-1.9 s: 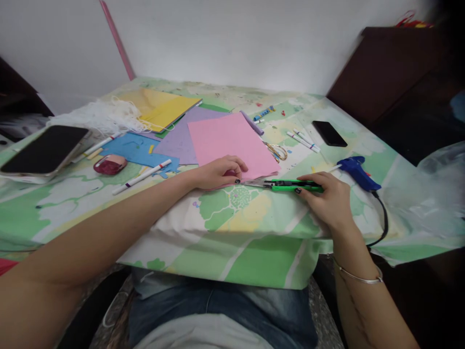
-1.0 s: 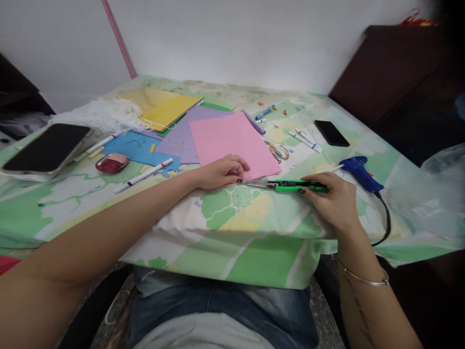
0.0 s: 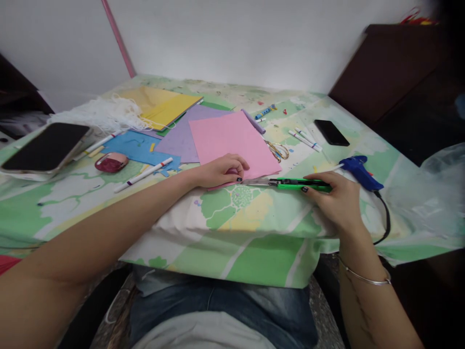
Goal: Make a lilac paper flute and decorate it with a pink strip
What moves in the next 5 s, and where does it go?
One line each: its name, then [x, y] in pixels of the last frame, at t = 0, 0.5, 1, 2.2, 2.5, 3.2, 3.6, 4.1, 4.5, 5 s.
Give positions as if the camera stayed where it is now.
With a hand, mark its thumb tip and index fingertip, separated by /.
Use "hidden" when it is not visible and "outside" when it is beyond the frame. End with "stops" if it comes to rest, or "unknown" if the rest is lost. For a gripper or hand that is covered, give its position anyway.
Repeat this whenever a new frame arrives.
green utility knife: [297, 184] [292, 185] stops
right hand: [306, 186]/[306, 180] [301, 186]/[299, 181] stops

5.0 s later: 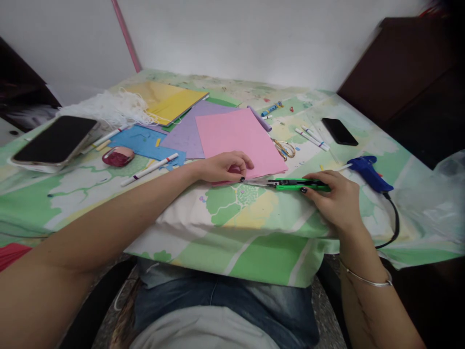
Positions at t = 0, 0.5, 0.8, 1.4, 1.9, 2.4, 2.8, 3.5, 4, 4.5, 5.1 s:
green utility knife: [296, 184] [301, 183] [298, 183] [288, 185] [289, 185] [289, 185] [287, 185] stops
right hand: [304, 186]/[303, 180] [310, 185]/[310, 178] [306, 186]/[305, 179] [297, 187]/[296, 180] [298, 187]/[297, 179] [298, 188]/[297, 179] [295, 188]/[295, 179] stops

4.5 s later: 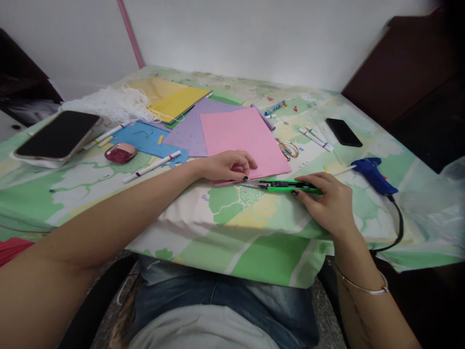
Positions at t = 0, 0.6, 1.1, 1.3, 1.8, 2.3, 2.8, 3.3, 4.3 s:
left hand: [244, 178]/[244, 179] [242, 178]/[243, 180] [234, 181]/[240, 181] [234, 181]/[239, 182] [235, 179]/[237, 181] [232, 179]/[236, 182] [231, 178]/[234, 182] [231, 178]/[234, 181] [235, 177]/[238, 180]

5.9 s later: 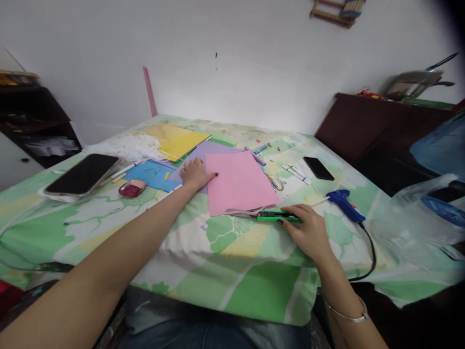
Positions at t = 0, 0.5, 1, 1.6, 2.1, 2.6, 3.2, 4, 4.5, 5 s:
left hand: [217, 172]/[202, 163] [228, 189]/[225, 188] [225, 213]/[232, 210] [226, 213]/[228, 214] [225, 212]/[226, 214] stops

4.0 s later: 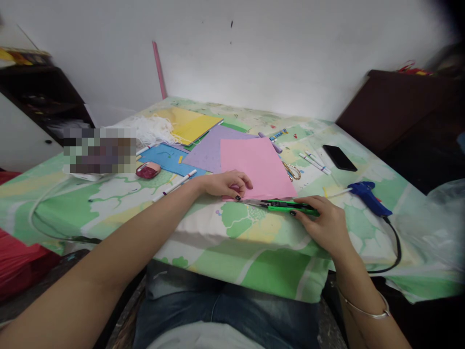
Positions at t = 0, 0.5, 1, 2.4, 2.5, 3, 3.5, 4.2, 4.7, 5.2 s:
green utility knife: [288, 207] [291, 209] [292, 206] [285, 208] [287, 210] [288, 215] [289, 215] [285, 215] stops
right hand: [296, 209]/[295, 201] [299, 211]/[298, 204] [301, 208]/[299, 203] [295, 212]/[293, 204] [296, 213]/[294, 206] [299, 219]/[296, 213] [300, 222]/[296, 214] [297, 223]/[293, 213] stops

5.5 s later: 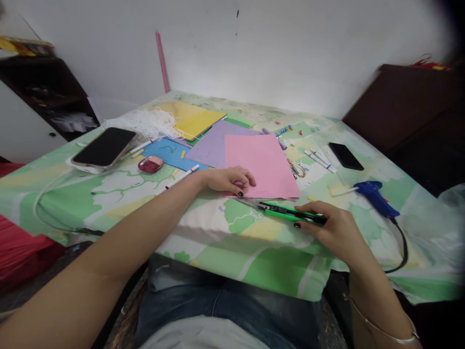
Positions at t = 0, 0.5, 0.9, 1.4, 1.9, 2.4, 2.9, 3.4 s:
green utility knife: [289, 213] [285, 213] [281, 214] stops

